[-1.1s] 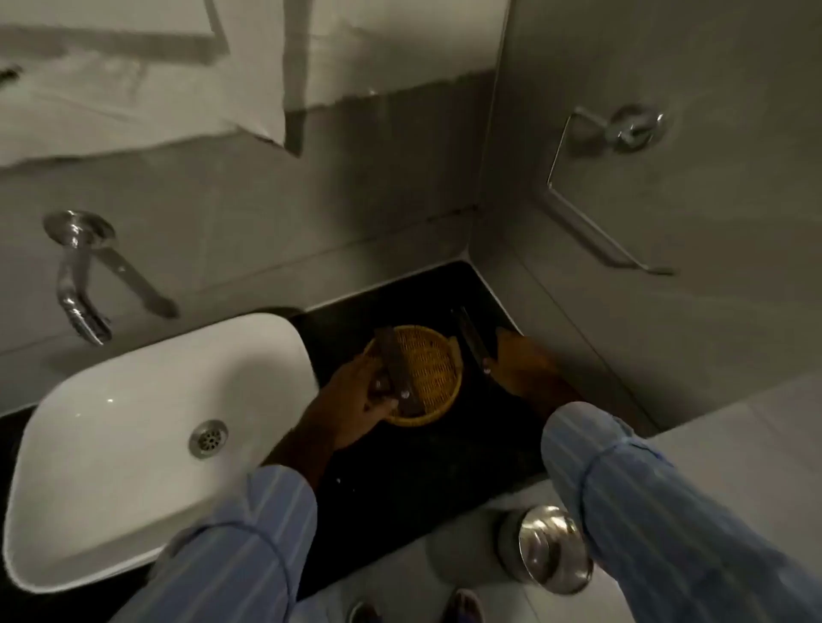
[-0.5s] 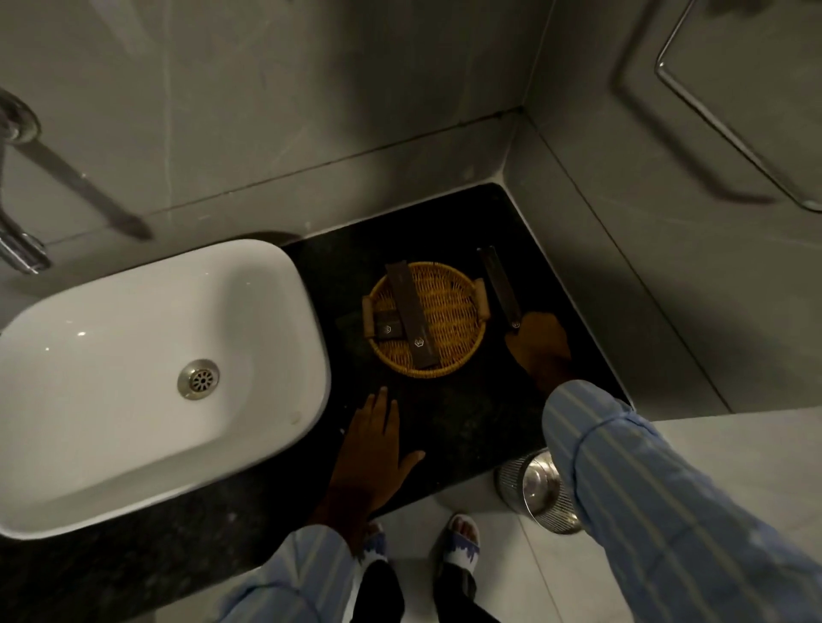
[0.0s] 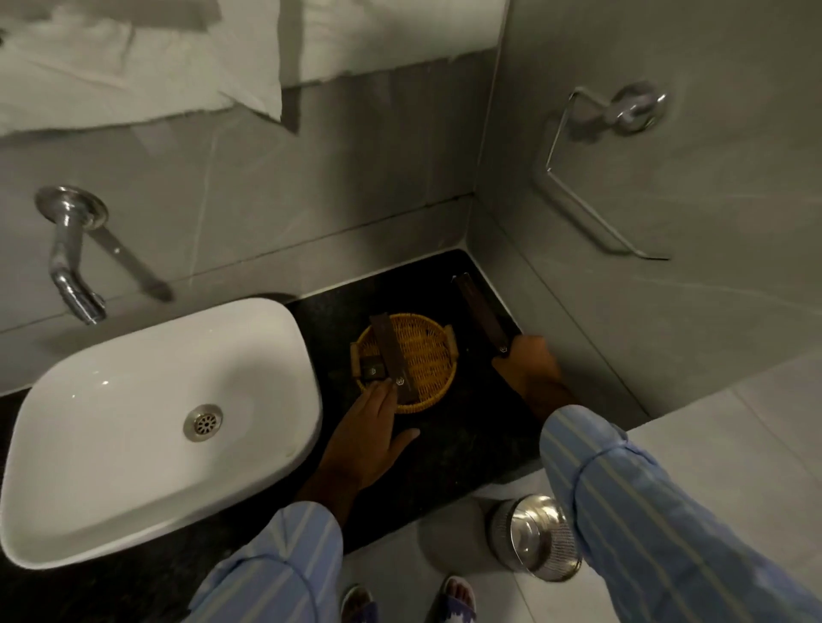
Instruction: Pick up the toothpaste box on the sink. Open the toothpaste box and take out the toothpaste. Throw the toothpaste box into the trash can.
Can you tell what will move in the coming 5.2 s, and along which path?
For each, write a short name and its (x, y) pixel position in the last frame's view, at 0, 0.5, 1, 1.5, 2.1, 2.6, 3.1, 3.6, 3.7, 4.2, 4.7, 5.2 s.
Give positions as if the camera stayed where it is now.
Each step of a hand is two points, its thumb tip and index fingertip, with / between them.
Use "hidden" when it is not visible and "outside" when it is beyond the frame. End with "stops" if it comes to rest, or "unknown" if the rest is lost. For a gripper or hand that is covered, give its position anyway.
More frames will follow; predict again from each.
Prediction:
long dark brown toothpaste box: (482, 312) (477, 251) (486, 175) (459, 141) (485, 141) (479, 110) (520, 95) (532, 106) (542, 99) (609, 105) (545, 335) (586, 525)
small red and blue toothpaste tube: hidden hidden hidden hidden hidden hidden (430, 200) (439, 215) (436, 214) (379, 251) (457, 326) (543, 465)
white toothbrush: hidden hidden hidden hidden hidden hidden hidden hidden hidden (386, 233) (459, 309) (546, 452)
left hand: (418, 421)/(394, 377) (405, 198)/(397, 199) (387, 100)/(401, 104) (398, 66)/(396, 74) (352, 137)/(350, 117) (360, 185)/(374, 195) (421, 217)/(433, 217) (452, 229)/(440, 223) (448, 232)/(437, 228) (362, 272)/(362, 266) (445, 332)/(442, 344) (535, 474)/(528, 476)
right hand: (500, 360)/(509, 361) (521, 310)/(532, 306) (553, 244)/(547, 232) (531, 211)/(533, 178) (468, 141)/(461, 150) (459, 118)/(458, 125) (513, 92)/(512, 108) (533, 96)/(529, 120) (538, 94)/(534, 120) (601, 100)/(600, 121) (550, 327)/(544, 346) (597, 523)/(590, 541)

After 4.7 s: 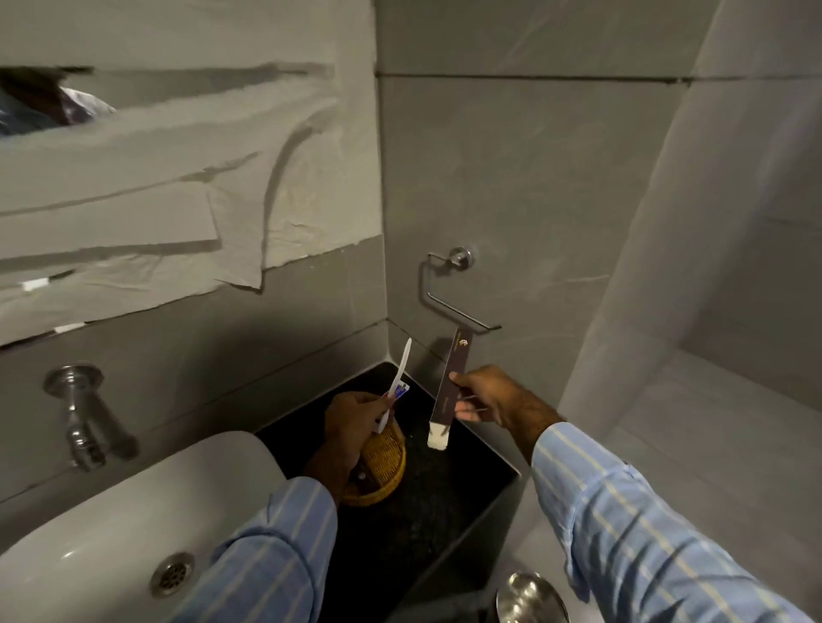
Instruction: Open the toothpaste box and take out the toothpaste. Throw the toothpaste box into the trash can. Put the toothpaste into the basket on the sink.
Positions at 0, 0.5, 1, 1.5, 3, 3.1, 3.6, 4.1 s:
long dark brown toothpaste box: (451, 384) (524, 523) (581, 605) (563, 575) hidden hidden hidden hidden
small red and blue toothpaste tube: (397, 393) (485, 493) (532, 547) (531, 544) (422, 385) (410, 387) (379, 411) (375, 425)
white toothbrush: (396, 382) (484, 482) (532, 535) (529, 533) (409, 405) (394, 404) (359, 417) (361, 430)
left hand: (390, 398)/(390, 408) (481, 502)/(478, 508) (525, 552)/(524, 563) (523, 550)/(518, 555) (404, 380)/(393, 375) (386, 377)/(372, 374) (360, 394)/(348, 396) (362, 409)/(352, 408)
right hand: (451, 378)/(452, 390) (531, 519)/(531, 534) (582, 593)/(577, 603) (582, 581)/(578, 595) (415, 389)/(419, 390) (405, 390)/(406, 388) (380, 405)/(375, 399) (378, 411)/(377, 415)

